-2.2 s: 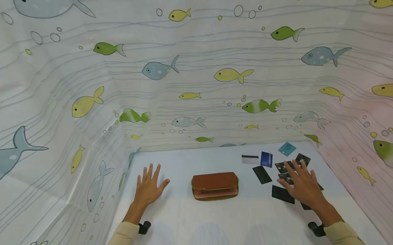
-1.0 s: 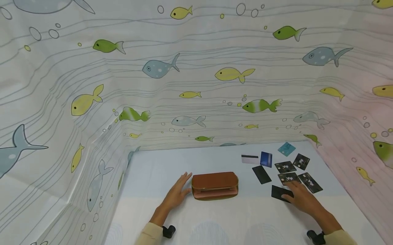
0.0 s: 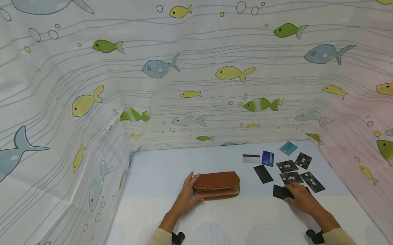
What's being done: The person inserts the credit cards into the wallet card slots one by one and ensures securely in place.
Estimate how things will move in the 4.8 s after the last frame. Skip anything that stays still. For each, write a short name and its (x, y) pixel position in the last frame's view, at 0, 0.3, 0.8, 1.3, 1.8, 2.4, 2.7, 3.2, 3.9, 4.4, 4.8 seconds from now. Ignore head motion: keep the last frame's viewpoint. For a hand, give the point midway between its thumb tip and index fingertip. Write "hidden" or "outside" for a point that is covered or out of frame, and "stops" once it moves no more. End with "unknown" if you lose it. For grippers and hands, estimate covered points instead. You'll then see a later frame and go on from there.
brown zip wallet: (216, 185) (216, 185) (217, 185) (217, 184) (217, 185) (217, 184) (215, 180) (213, 174) (214, 173) (219, 178) (221, 180)
plain black card: (284, 193) (284, 193) (285, 195) (286, 196) (285, 195) (286, 195) (286, 194) (285, 193) (276, 189) (265, 179) (247, 174)
left hand: (198, 188) (199, 195) (195, 197) (199, 193) (201, 192) (200, 189) (199, 186) (197, 178) (197, 176) (201, 180) (203, 181)
right hand: (283, 195) (283, 195) (284, 197) (283, 197) (283, 196) (284, 194) (283, 194) (284, 192) (277, 188) (266, 179) (249, 176)

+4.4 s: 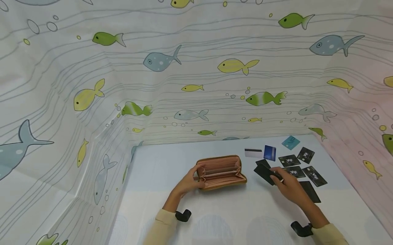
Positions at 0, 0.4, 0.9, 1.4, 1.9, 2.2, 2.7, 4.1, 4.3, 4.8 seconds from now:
plain black card: (266, 174) (249, 168) (232, 163) (220, 160) (216, 161) (215, 161) (214, 163) stops
right hand: (268, 174) (251, 171) (235, 163) (223, 159) (219, 160) (218, 161) (215, 162) stops

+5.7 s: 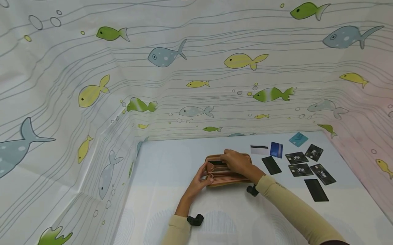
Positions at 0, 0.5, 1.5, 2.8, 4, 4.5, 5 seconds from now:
right hand: (217, 162) (216, 162) (229, 160) (269, 165) (314, 185) (318, 191) (316, 195)

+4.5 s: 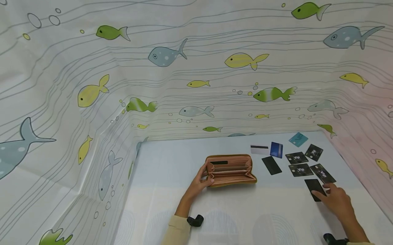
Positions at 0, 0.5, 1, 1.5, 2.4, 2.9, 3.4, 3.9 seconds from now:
plain black card: (316, 190) (316, 190) (314, 189) (314, 188) (309, 185) (302, 177) (297, 171) (288, 164)
right hand: (319, 191) (316, 195) (316, 197) (320, 196) (316, 187) (310, 179) (302, 172) (292, 165)

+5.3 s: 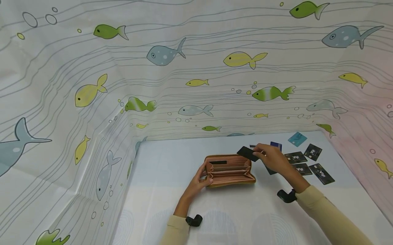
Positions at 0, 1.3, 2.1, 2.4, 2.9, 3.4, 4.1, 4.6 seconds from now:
plain black card: (248, 154) (237, 156) (237, 158) stops
right hand: (251, 154) (240, 156) (239, 159) stops

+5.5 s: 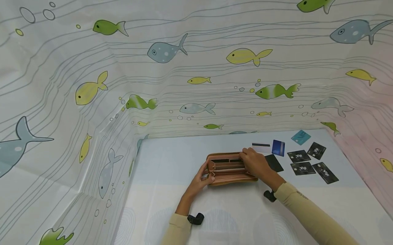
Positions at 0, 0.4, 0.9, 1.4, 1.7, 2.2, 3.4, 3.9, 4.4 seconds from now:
right hand: (239, 159) (239, 159) (239, 160) (242, 159) (257, 155) (272, 159) (274, 166) (276, 166) (278, 163)

